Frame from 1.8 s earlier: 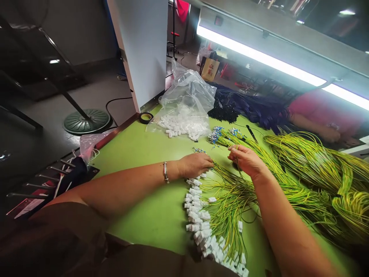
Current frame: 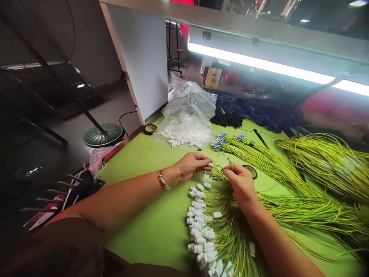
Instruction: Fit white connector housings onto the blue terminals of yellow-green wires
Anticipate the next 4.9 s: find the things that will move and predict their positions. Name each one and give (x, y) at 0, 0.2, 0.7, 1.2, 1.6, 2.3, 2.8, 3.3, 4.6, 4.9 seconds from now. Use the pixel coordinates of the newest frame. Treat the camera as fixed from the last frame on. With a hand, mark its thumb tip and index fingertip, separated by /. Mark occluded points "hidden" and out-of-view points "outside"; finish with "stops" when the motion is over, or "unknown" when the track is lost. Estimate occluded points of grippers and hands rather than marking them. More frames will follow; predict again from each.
white connector housing: (210, 165) (213, 167) (211, 170) (212, 175) hidden hidden hidden hidden hidden hidden
white connector housing: hidden hidden hidden hidden hidden (176, 143) (209, 166) (211, 169) stops
left hand: (215, 163)/(212, 163) (214, 166)/(213, 164) (219, 171)/(211, 170) (219, 174)/(210, 172) (214, 200)/(212, 198) (174, 145)/(176, 144) (211, 167)/(211, 163) (213, 169)/(212, 167) (214, 170)/(210, 170) (213, 169)/(210, 169)
right hand: (223, 170)/(225, 175) (221, 174)/(222, 178) (219, 176)/(220, 182) (218, 178)/(218, 183) (221, 169)/(220, 168) (220, 172)/(220, 175) (221, 174)/(220, 176) (219, 177)/(218, 179) (218, 177)/(219, 182) (218, 178)/(219, 182)

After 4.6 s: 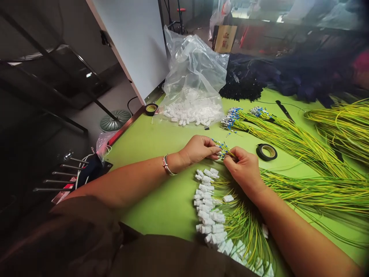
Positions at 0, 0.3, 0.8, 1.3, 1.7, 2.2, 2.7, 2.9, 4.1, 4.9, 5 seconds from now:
white connector housing: (220, 153) (219, 151) (221, 150) (220, 148) (222, 151) (222, 154) (213, 167) (213, 167) (213, 167) hidden hidden
white connector housing: hidden hidden hidden hidden hidden hidden hidden hidden (195, 124) (216, 151) (217, 152)
left hand: (223, 150)/(218, 150) (221, 148)/(218, 149) (224, 148)/(220, 147) (223, 145)/(220, 145) (225, 149)/(220, 147) (223, 153)/(222, 151) (206, 144)/(205, 147) (189, 123)/(186, 122) (196, 122)/(194, 123) (221, 154)/(219, 147) (220, 154)/(219, 148)
right hand: (227, 157)/(228, 162) (227, 158)/(228, 162) (228, 155)/(228, 158) (230, 155)/(230, 159) (229, 155)/(229, 160) (226, 157)/(226, 161) (228, 151)/(228, 149) (227, 151)/(228, 151) (225, 152)/(226, 152) (226, 156)/(227, 158) (226, 157)/(226, 160)

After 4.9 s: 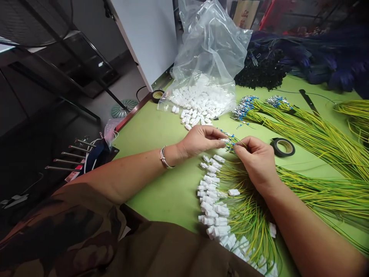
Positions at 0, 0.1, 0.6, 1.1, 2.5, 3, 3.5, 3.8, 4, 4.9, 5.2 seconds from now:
white connector housing: hidden hidden hidden hidden hidden (210, 123) (209, 119) (221, 139) (222, 141) (223, 147) (223, 150)
left hand: (230, 145)/(228, 138) (229, 145)/(229, 139) (227, 142)/(227, 136) (228, 136)/(225, 141) (229, 186)/(234, 189) (210, 126)/(209, 128) (206, 119)/(211, 117) (223, 137)/(227, 136) (226, 140)/(228, 138) (227, 147)/(225, 143) (228, 149)/(225, 147)
right hand: (236, 148)/(236, 151) (236, 149)/(235, 152) (235, 149)/(234, 153) (234, 150)/(233, 154) (238, 143)/(238, 141) (231, 144)/(231, 145) (233, 144)/(233, 146) (237, 144)/(237, 149) (235, 146)/(235, 152) (229, 150)/(228, 156) (225, 152)/(228, 159)

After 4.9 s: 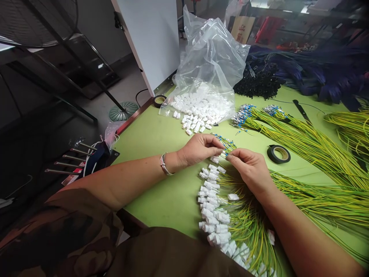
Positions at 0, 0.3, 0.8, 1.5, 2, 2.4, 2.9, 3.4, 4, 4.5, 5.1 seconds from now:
white connector housing: (223, 153) (224, 156) (222, 189) hidden hidden hidden hidden hidden hidden hidden hidden
white connector housing: hidden hidden hidden hidden (210, 133) (220, 148) (224, 152) (224, 153) (223, 152) (217, 174) (222, 189)
left hand: (227, 153)/(225, 149) (228, 155)/(225, 153) (221, 183)/(227, 186) (192, 133)/(192, 134) (209, 137)/(210, 136) (222, 147)/(224, 145) (226, 148)/(223, 150) (229, 149)/(222, 151) (228, 147)/(221, 150) (224, 165)/(225, 167) (231, 185)/(224, 184)
right hand: (229, 156)/(228, 162) (225, 158)/(228, 165) (227, 155)/(226, 154) (223, 158)/(224, 158) (229, 155)/(229, 157) (233, 157)/(232, 158) (230, 156)/(229, 158) (229, 157)/(227, 159) (228, 156)/(226, 158) (244, 149)/(241, 152) (235, 153)/(238, 152)

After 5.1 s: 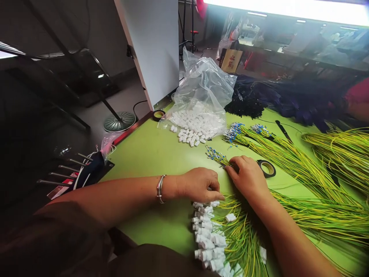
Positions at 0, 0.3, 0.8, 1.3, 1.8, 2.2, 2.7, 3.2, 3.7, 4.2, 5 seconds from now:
white connector housing: hidden hidden hidden hidden hidden hidden hidden (193, 139) (202, 140) (213, 161) (213, 163)
left hand: (223, 198)/(217, 198) (222, 192)/(217, 193) (221, 191)/(218, 194) (218, 152)/(218, 148) (219, 161)/(219, 159) (219, 161)/(220, 157) (222, 164)/(219, 163) (195, 139)/(193, 140) (199, 142)/(204, 142) (218, 156)/(213, 162) (218, 158)/(213, 163)
right hand: (227, 166)/(230, 165) (237, 159)/(237, 161) (228, 166)/(229, 168) (230, 167)/(231, 170) (226, 164)/(225, 172) (226, 163)/(225, 171) (219, 171)/(220, 176) (228, 166)/(229, 169) (228, 164)/(228, 169) (225, 170)/(226, 175) (225, 169)/(225, 173)

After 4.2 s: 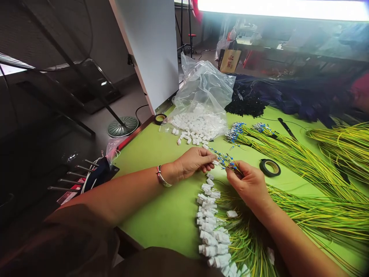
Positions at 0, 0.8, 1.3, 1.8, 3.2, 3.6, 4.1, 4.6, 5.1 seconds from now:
white connector housing: hidden hidden hidden hidden (198, 144) (216, 161) (216, 160) (219, 167) (220, 170)
left hand: (220, 157)/(216, 162) (221, 159)/(215, 164) (223, 161)/(219, 164) (224, 162)/(219, 165) (196, 149)/(198, 150) (217, 162)/(220, 156) (221, 160)/(220, 157) (224, 162)/(218, 167) (225, 170)/(218, 173)

